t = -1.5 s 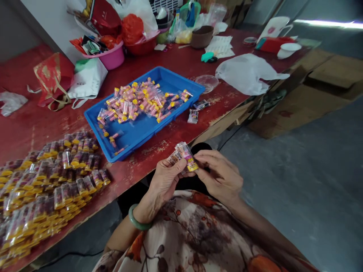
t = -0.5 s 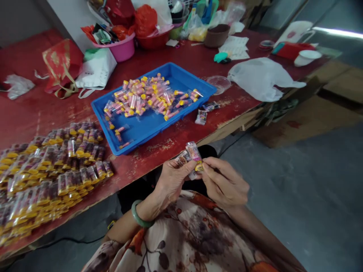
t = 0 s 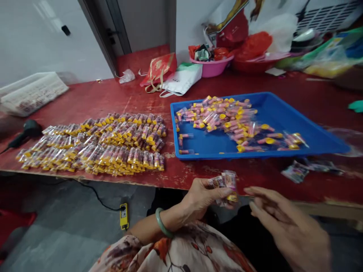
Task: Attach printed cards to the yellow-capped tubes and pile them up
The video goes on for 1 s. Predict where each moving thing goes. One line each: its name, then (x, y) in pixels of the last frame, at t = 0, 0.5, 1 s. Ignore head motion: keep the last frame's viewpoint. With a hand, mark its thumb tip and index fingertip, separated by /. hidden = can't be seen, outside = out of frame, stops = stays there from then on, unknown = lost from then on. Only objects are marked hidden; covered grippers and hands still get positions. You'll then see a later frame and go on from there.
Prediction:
yellow-capped pink tube: (230, 186) (168, 137) hidden
small bunch of printed cards: (216, 185) (163, 173) (154, 176)
left hand: (236, 191)/(236, 189) (158, 160)/(170, 166) (154, 173)/(159, 175)
right hand: (247, 201)/(247, 188) (162, 132)/(166, 130) unknown

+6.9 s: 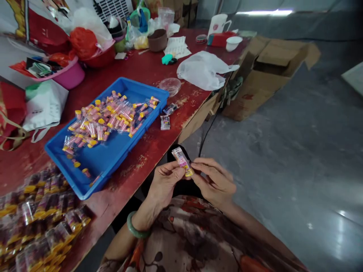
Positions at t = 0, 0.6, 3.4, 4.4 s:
yellow-capped pink tube: (183, 162) (165, 170) hidden hidden
stack of printed cards: (165, 122) (165, 122) (165, 122) (165, 130)
left hand: (186, 169)/(187, 164) (167, 180)/(170, 173) (77, 258)/(83, 247) (118, 199)/(122, 195)
right hand: (192, 172)/(190, 166) (176, 179)/(171, 176) (119, 122)/(123, 123) (160, 123)/(162, 122)

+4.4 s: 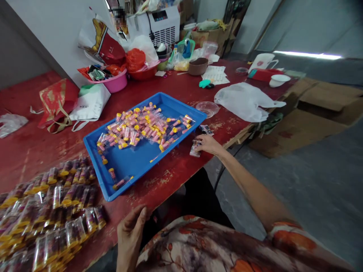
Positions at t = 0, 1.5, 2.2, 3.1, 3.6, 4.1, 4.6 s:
stack of printed cards: (196, 149) (191, 156) (192, 155) (200, 168) (197, 177) (193, 180) (163, 173)
left hand: (146, 211)/(146, 207) (194, 158)/(188, 153) (196, 159)/(188, 152) (202, 160)/(208, 167) (199, 176)/(211, 181) (200, 175)/(204, 179) (166, 172)/(167, 168)
right hand: (192, 140)/(194, 140) (194, 150)/(196, 152) (194, 147)/(197, 149) (202, 161)/(205, 156) (199, 165)/(199, 166) (195, 167)/(197, 173) unknown

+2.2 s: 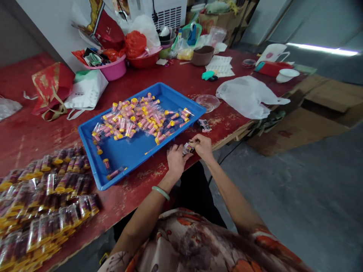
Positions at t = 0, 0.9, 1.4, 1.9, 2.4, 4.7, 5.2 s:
stack of printed cards: (188, 149) (194, 164) (190, 173) (186, 174) (157, 166) hidden (155, 178)
clear round plastic lid: (208, 102) (208, 102) (208, 102) (208, 102) hidden hidden (234, 109)
left hand: (191, 154)/(183, 147) (194, 155)/(201, 162) (190, 170)/(202, 176) (192, 169)/(195, 174) (159, 164)/(161, 161) unknown
right hand: (189, 141)/(193, 143) (195, 155)/(199, 151) (191, 160)/(191, 161) (188, 161)/(190, 167) unknown

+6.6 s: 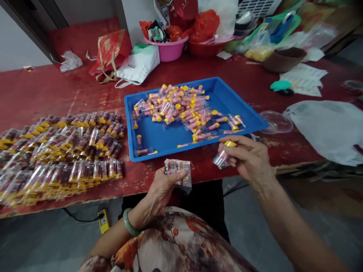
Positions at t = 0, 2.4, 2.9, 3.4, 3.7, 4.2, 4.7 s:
stack of printed cards: (178, 172) hidden hidden hidden (263, 235) (223, 191) (175, 179)
yellow-capped pink tube: (224, 154) hidden (264, 200) outside (300, 255) (244, 194) (187, 174)

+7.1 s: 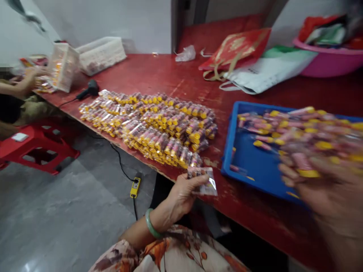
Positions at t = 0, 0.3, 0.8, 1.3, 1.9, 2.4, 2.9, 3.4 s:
stack of printed cards: (202, 181) (209, 183) (208, 185) (213, 184) (212, 187) (211, 185) (224, 195) (223, 198)
yellow-capped pink tube: hidden (254, 212) (233, 219) (256, 220) (249, 210) (237, 203) (248, 201) (244, 199)
left hand: (210, 177)/(207, 174) (221, 180)/(216, 177) (220, 183)/(214, 180) (226, 182)/(220, 178) (231, 183)/(222, 184) (225, 180)/(220, 179) (248, 206)/(238, 203) (245, 205)/(239, 199)

